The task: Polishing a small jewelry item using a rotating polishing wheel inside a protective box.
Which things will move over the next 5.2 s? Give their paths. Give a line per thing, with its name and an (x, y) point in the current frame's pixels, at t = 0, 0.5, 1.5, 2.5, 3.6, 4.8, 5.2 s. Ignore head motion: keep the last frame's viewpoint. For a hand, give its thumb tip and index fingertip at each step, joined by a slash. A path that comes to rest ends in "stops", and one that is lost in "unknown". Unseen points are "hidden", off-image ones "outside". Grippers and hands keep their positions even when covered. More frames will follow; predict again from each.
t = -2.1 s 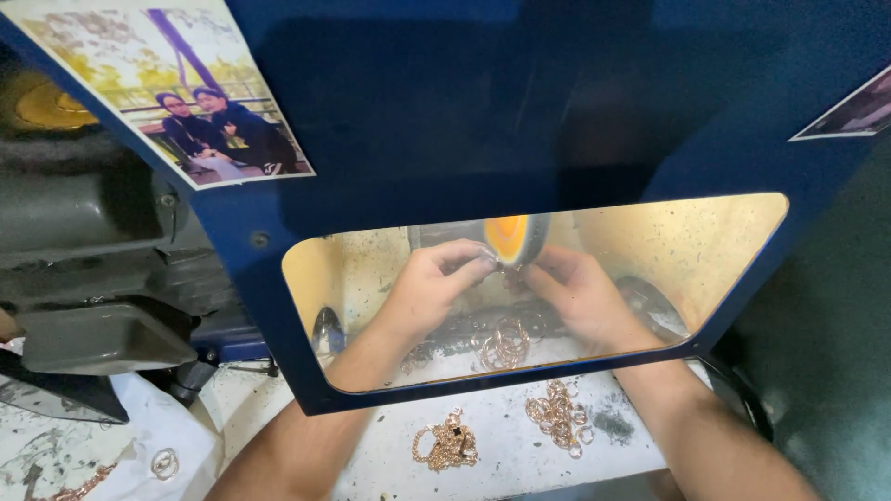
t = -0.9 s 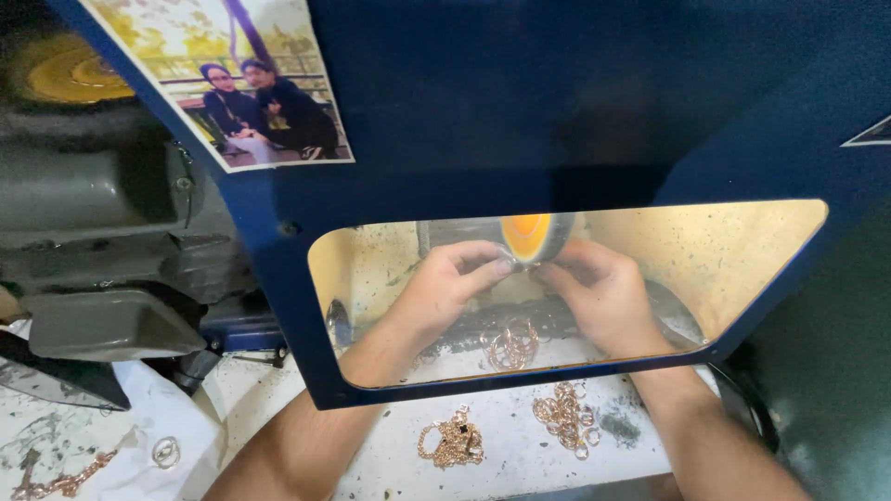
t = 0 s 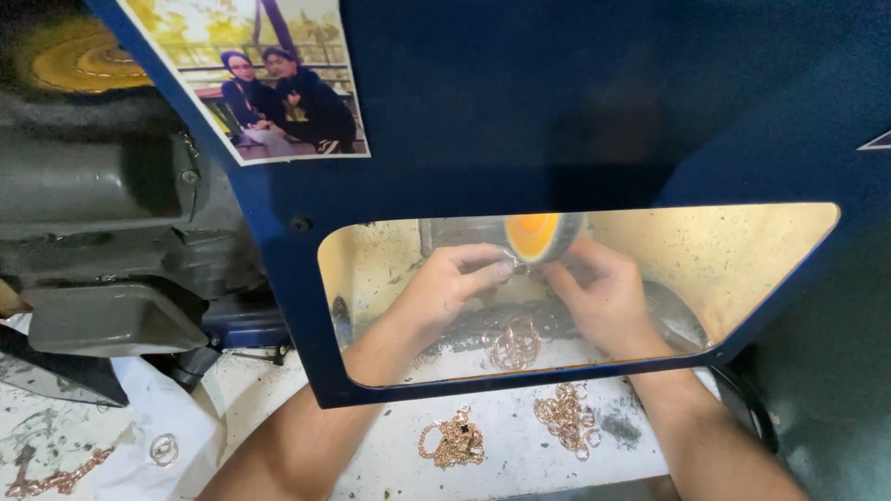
left hand: (519, 262)/(521, 252) (523, 259)/(527, 250) (511, 294)/(509, 285) (504, 262)/(513, 261) (518, 259)/(525, 259) (525, 266)/(532, 264) (517, 272)/(527, 271)
right hand: (541, 258)/(538, 246) (544, 260)/(543, 246) (529, 273)/(530, 246) (535, 281)/(520, 268) (542, 259)/(538, 250) (550, 255)/(546, 249) (545, 278)/(542, 272)

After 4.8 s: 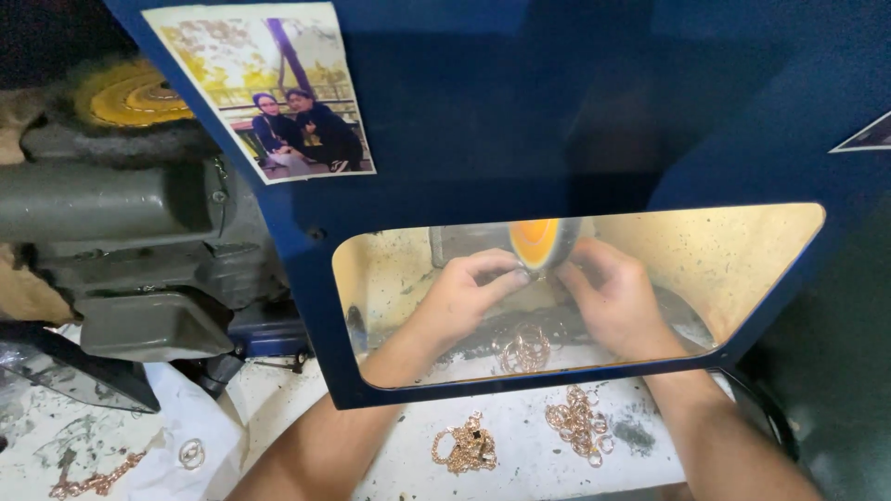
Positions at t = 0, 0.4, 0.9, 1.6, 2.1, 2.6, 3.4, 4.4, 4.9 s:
small shiny metal jewelry piece: (536, 274) (533, 283) (522, 287) (526, 279) (524, 271) (521, 293) (528, 282) (521, 268) (536, 279)
left hand: (530, 274)/(537, 272) (522, 279)/(532, 279) (525, 299)/(529, 274) (524, 282)/(526, 265) (521, 267)/(519, 253) (520, 316)/(525, 288) (528, 286)/(532, 269) (516, 263)/(516, 256) (530, 271)/(531, 275)
right hand: (555, 263)/(552, 257) (552, 286)/(548, 280) (537, 291)/(532, 279) (542, 290)/(531, 287) (542, 275)/(527, 273) (534, 286)/(526, 282) (538, 291)/(532, 279) (537, 274)/(524, 275) (522, 298)/(533, 277)

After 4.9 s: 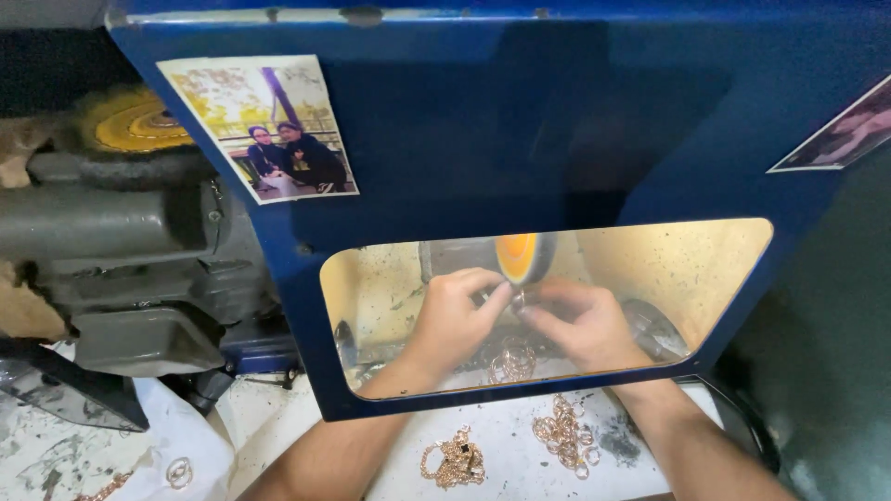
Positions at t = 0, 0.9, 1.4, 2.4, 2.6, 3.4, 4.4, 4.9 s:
left hand: (514, 286)/(515, 290) (514, 285)/(521, 297) (518, 286)/(521, 300) (512, 296)/(519, 310) (508, 292)/(516, 306) (515, 292)/(517, 297) stops
right hand: (508, 313)/(519, 292) (510, 313)/(515, 302) (518, 309)/(526, 302) (517, 301)/(525, 293) (518, 296)/(522, 295) (510, 323)/(524, 304) (521, 321)/(526, 301) (521, 315)/(528, 304)

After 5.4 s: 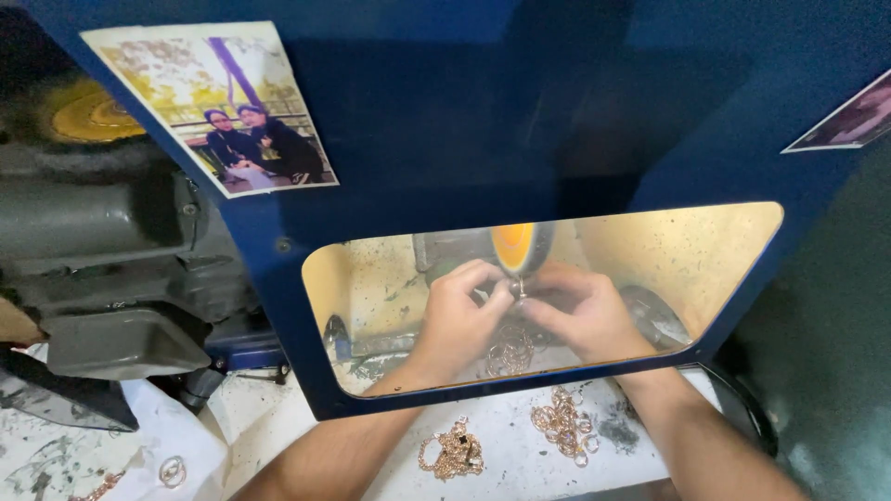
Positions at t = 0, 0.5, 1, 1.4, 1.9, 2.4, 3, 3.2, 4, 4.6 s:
small shiny metal jewelry piece: (519, 289) (514, 289) (509, 284) (513, 282) (517, 284) (513, 284) (510, 282) (505, 283) (499, 275) (503, 289)
left hand: (508, 283)/(517, 288) (506, 282)/(512, 288) (503, 284)/(506, 300) (505, 280)/(506, 299) (507, 281)/(504, 303) (505, 275)/(491, 297) (500, 270)/(506, 270) (494, 268)/(500, 266) (491, 268)/(498, 266) (495, 293)/(498, 275)
right hand: (514, 307)/(516, 288) (511, 302)/(513, 293) (509, 296)/(508, 290) (509, 289)/(507, 287) (518, 288)/(513, 291) (518, 290)/(511, 290) (518, 296)/(510, 293) (509, 294)/(503, 293) (506, 283)/(495, 279) (515, 303)/(510, 291)

